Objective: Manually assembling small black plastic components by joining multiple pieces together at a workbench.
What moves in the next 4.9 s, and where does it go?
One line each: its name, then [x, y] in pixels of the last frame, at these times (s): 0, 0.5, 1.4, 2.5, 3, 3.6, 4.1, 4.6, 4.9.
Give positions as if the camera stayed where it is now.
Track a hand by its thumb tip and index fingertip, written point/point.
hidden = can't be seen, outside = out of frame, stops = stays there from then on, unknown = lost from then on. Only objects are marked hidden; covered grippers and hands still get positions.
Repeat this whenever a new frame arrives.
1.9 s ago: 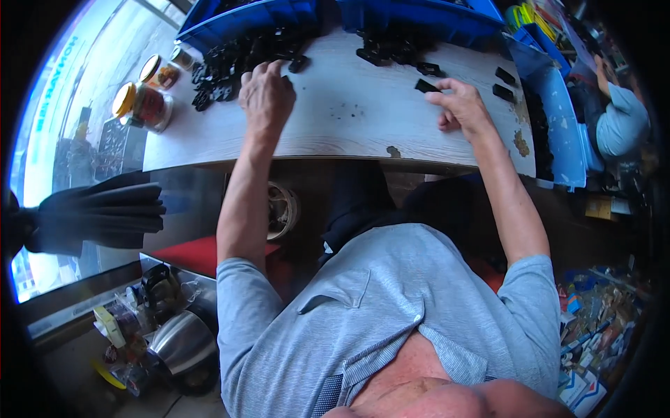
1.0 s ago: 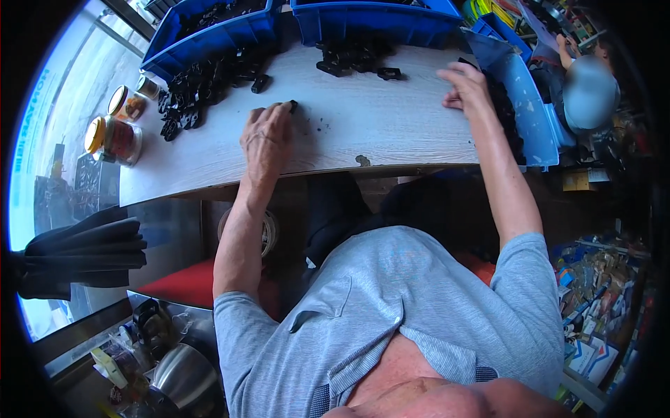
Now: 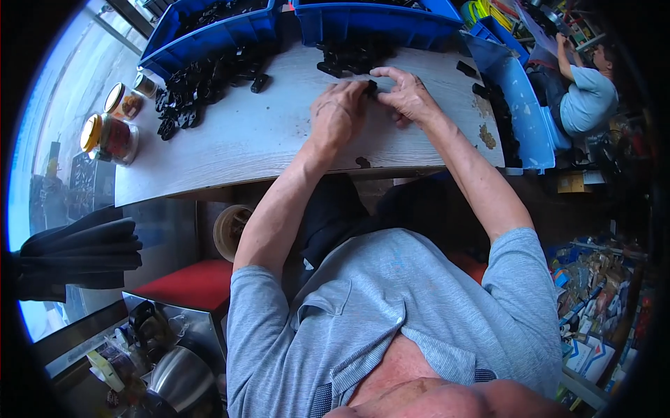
small black plastic insert: [260, 83] [260, 83] [260, 83] [297, 90] [302, 89] [312, 91] [354, 89] [361, 88] [361, 91]
black plastic housing: hidden hidden hidden hidden hidden [365, 76] [364, 93] stops
left hand: [363, 94]/[365, 81] [369, 99]/[375, 89] [361, 110]/[373, 91] [286, 102]/[293, 87] [299, 94]/[294, 85] [307, 103]/[308, 86] [352, 95]/[350, 80] [353, 100]/[360, 86] [353, 98]/[359, 86]
right hand: [377, 96]/[373, 76] [383, 99]/[376, 86] [378, 103]/[372, 90] [470, 74]/[473, 75] [376, 70]/[383, 62] [368, 86]/[375, 87] [364, 97]/[366, 102] [369, 96]/[368, 83] [367, 96]/[365, 84]

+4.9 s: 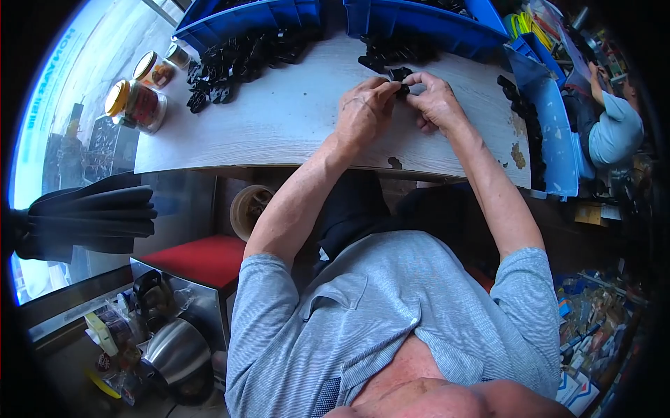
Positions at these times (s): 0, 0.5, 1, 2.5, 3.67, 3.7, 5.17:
black plastic housing: [401, 73] [401, 73] [401, 73] [401, 73] [401, 73] [401, 73] [391, 93]
small black plastic insert: hidden hidden hidden [320, 62] [347, 74] [348, 74] [353, 77]
left hand: [391, 95]/[399, 84] [389, 93]/[397, 85] [388, 105]/[402, 90] [314, 76]/[320, 61] [337, 86]/[339, 70] [337, 88]/[340, 71] [344, 93]/[349, 77]
right hand: [405, 96]/[405, 83] [406, 103]/[406, 89] [404, 104]/[404, 92] [406, 97]/[414, 90] [472, 85]/[479, 78] [460, 85]/[467, 76] [393, 99]/[396, 84]

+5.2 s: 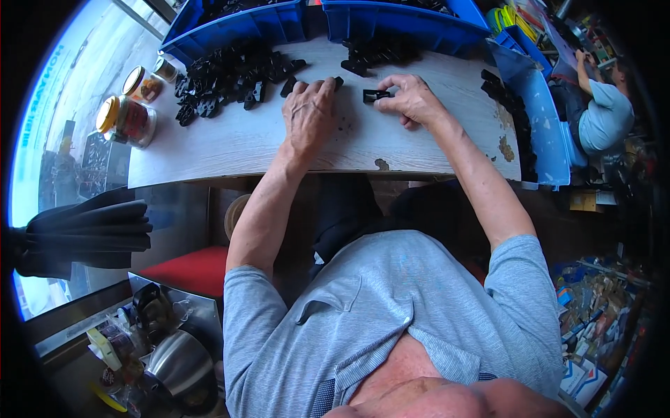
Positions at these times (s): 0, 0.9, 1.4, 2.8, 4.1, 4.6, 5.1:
black plastic housing: [375, 96] [394, 95] [386, 96] hidden hidden hidden hidden
small black plastic insert: [337, 83] [390, 95] [382, 96] hidden hidden hidden hidden
small black plastic insert: [288, 87] [288, 87] [288, 87] [315, 93] [353, 105] [349, 97] [394, 99]
black plastic housing: hidden hidden hidden hidden [408, 67] [395, 77] [400, 99]
left hand: [329, 99]/[333, 82] [367, 111]/[386, 88] [364, 112]/[379, 93] [312, 104]/[313, 88] [344, 115]/[348, 99] [340, 105]/[346, 90] [382, 103]/[395, 91]
right hand: [377, 102]/[380, 87] [388, 104]/[381, 92] [384, 105]/[376, 93] [424, 74]/[430, 70] [395, 70]/[406, 61] [402, 85]/[408, 79] [401, 106]/[399, 95]

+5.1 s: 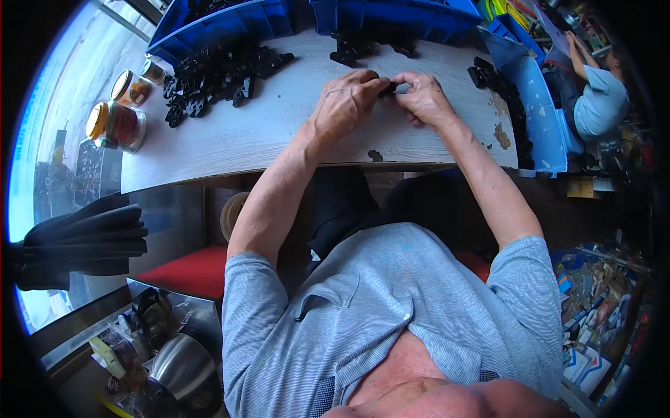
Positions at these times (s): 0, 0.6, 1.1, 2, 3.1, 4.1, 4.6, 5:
black plastic housing: [390, 89] [382, 94] [422, 72] hidden hidden hidden hidden hidden
small black plastic insert: [285, 59] [285, 59] [315, 67] [322, 64] [400, 72] hidden hidden hidden
black plastic housing: hidden hidden hidden [399, 49] [405, 73] [407, 71] hidden hidden
small black plastic insert: hidden hidden hidden hidden [298, 85] [299, 80] [306, 78] [324, 80]
left hand: [372, 93]/[385, 81] [362, 101]/[372, 81] [301, 73]/[303, 69] [317, 76]/[316, 64] [386, 79]/[397, 67] [291, 91]/[296, 70] [297, 76]/[291, 73] [317, 90]/[319, 73]
right hand: [392, 96]/[389, 84] [385, 101]/[383, 88] [423, 80]/[429, 77] [397, 56]/[407, 56] [398, 80]/[391, 71] [404, 78]/[410, 72] [462, 60]/[473, 60] [400, 49]/[411, 40]

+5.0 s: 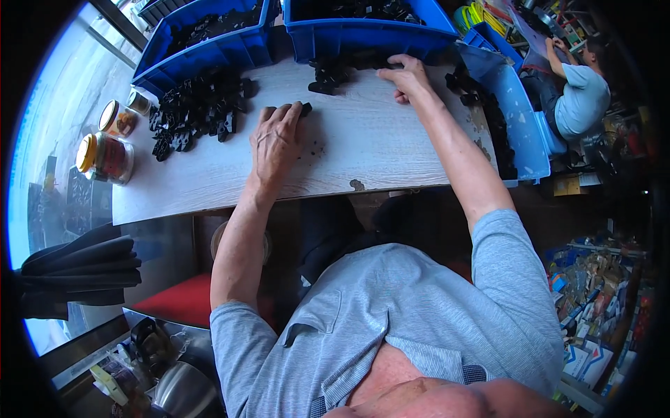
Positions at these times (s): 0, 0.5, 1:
small black plastic insert: [305, 109] [317, 109] [373, 113]
black plastic housing: [383, 65] [381, 93] [380, 113]
left hand: [298, 120]/[299, 103] [311, 116]/[316, 101] [362, 114]/[373, 103]
right hand: [378, 72]/[389, 61] [388, 101]/[393, 95] [384, 121]/[380, 110]

